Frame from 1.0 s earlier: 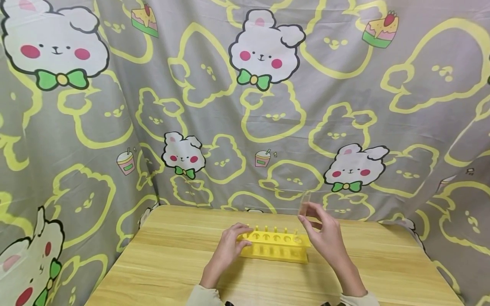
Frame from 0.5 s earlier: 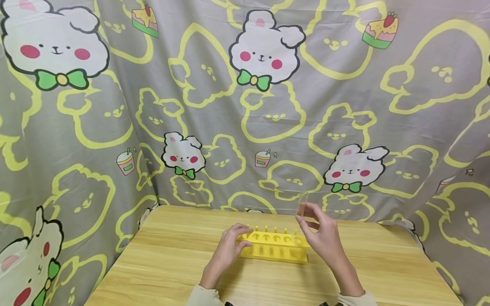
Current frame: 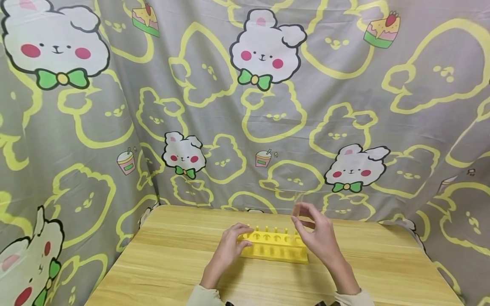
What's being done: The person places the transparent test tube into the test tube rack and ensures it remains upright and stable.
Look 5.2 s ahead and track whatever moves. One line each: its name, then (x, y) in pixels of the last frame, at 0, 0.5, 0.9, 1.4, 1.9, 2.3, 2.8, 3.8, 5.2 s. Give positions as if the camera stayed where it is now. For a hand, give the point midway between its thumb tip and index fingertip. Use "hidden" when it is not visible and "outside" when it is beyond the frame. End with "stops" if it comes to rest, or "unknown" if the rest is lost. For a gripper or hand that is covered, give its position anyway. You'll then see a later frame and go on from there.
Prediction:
transparent test tube: (295, 214) (292, 214) (289, 214) (284, 213) (282, 213) (281, 214) (281, 218) (279, 225) (279, 230)
right hand: (294, 215) (291, 214) (287, 213) (283, 213) (281, 214) (280, 215) (279, 217) (278, 221) (277, 226)

